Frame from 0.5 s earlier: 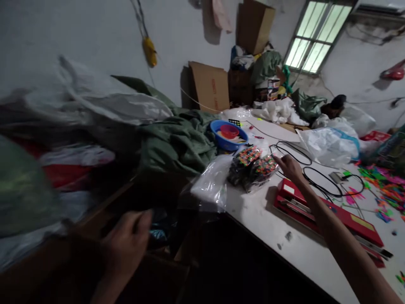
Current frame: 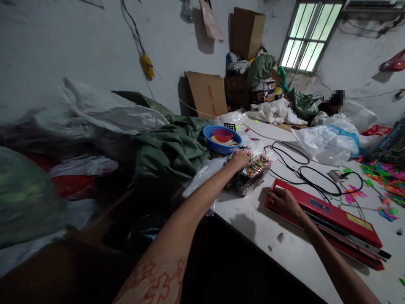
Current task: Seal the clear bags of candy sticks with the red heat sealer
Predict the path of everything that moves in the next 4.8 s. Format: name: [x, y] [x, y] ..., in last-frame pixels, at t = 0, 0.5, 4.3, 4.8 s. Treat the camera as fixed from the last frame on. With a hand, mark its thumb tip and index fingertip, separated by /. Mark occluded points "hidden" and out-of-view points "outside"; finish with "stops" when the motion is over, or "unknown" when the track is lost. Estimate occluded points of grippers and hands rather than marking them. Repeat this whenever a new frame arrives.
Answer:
clear bag of candy sticks: [240, 169] [240, 181] hidden hidden
right hand: [268, 193]/[274, 201] [286, 231]/[290, 239] unknown

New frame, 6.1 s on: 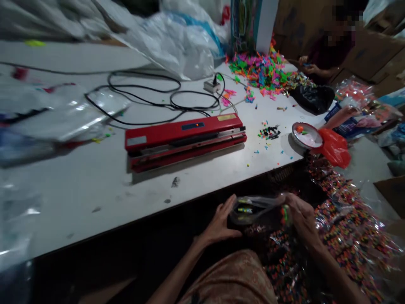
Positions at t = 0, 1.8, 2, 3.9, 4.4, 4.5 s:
clear bag of candy sticks: [259, 212] [214, 181] [213, 180] hidden hidden hidden
left hand: [241, 232]/[236, 197] [167, 159]/[168, 162] [168, 161]/[167, 160] unknown
right hand: [288, 197]/[282, 207] [224, 139]/[228, 143] [220, 135]/[225, 134] unknown

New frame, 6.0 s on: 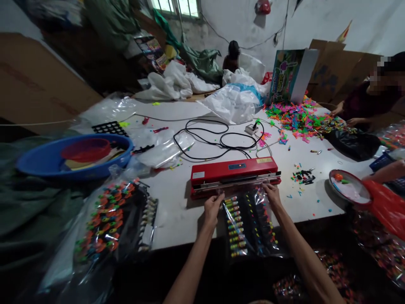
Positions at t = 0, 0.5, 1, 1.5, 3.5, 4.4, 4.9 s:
clear bag of candy sticks: [250, 223] [252, 225] [249, 217] [251, 215] [175, 208] stops
clear bag of candy sticks: hidden hidden hidden hidden outside [306, 275] [286, 251]
red heat sealer: [235, 177] [235, 177] [235, 177] [237, 176] [226, 175] stops
left hand: [225, 195]/[223, 198] [223, 194]/[222, 200] [218, 197]/[216, 194] [225, 182]/[224, 184] [192, 255]/[189, 249] [291, 289]/[289, 240] unknown
right hand: [263, 185]/[262, 187] [263, 186]/[265, 190] [255, 178]/[256, 179] [241, 183]/[248, 187] outside/[279, 300] [370, 284]/[353, 292] [369, 228]/[334, 231]

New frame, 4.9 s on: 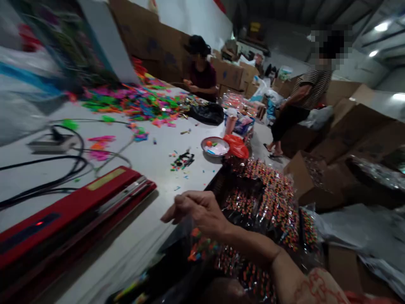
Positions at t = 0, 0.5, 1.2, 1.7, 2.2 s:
clear bag of candy sticks: [171, 266] [156, 281] [143, 263] [136, 234] [139, 258]
right hand: [177, 198]/[170, 219] [101, 214]/[88, 238] [158, 201]/[152, 184] [163, 239]/[164, 225] [170, 231]/[168, 230]

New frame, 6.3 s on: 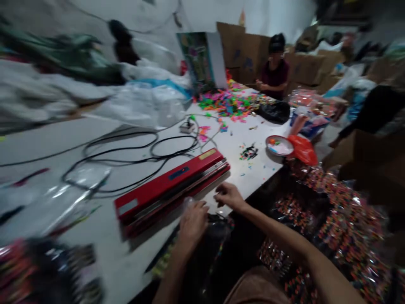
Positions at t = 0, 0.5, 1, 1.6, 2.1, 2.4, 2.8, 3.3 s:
clear bag of candy sticks: [196, 249] [196, 261] [202, 257] [196, 267] [196, 268] [188, 278] [188, 271] [207, 229]
left hand: [202, 215]/[207, 214] [199, 217]/[208, 209] [212, 220]/[220, 215] [203, 241]/[211, 233] [198, 242]/[202, 234] [174, 252]/[156, 227] [154, 254]/[161, 251] [164, 213]/[159, 215]
right hand: [214, 198]/[216, 195] [228, 221]/[224, 215] [227, 213]/[223, 213] [220, 223]/[224, 226] [223, 217]/[222, 215] [212, 233]/[214, 214] [210, 222]/[213, 229] [206, 187]/[211, 184]

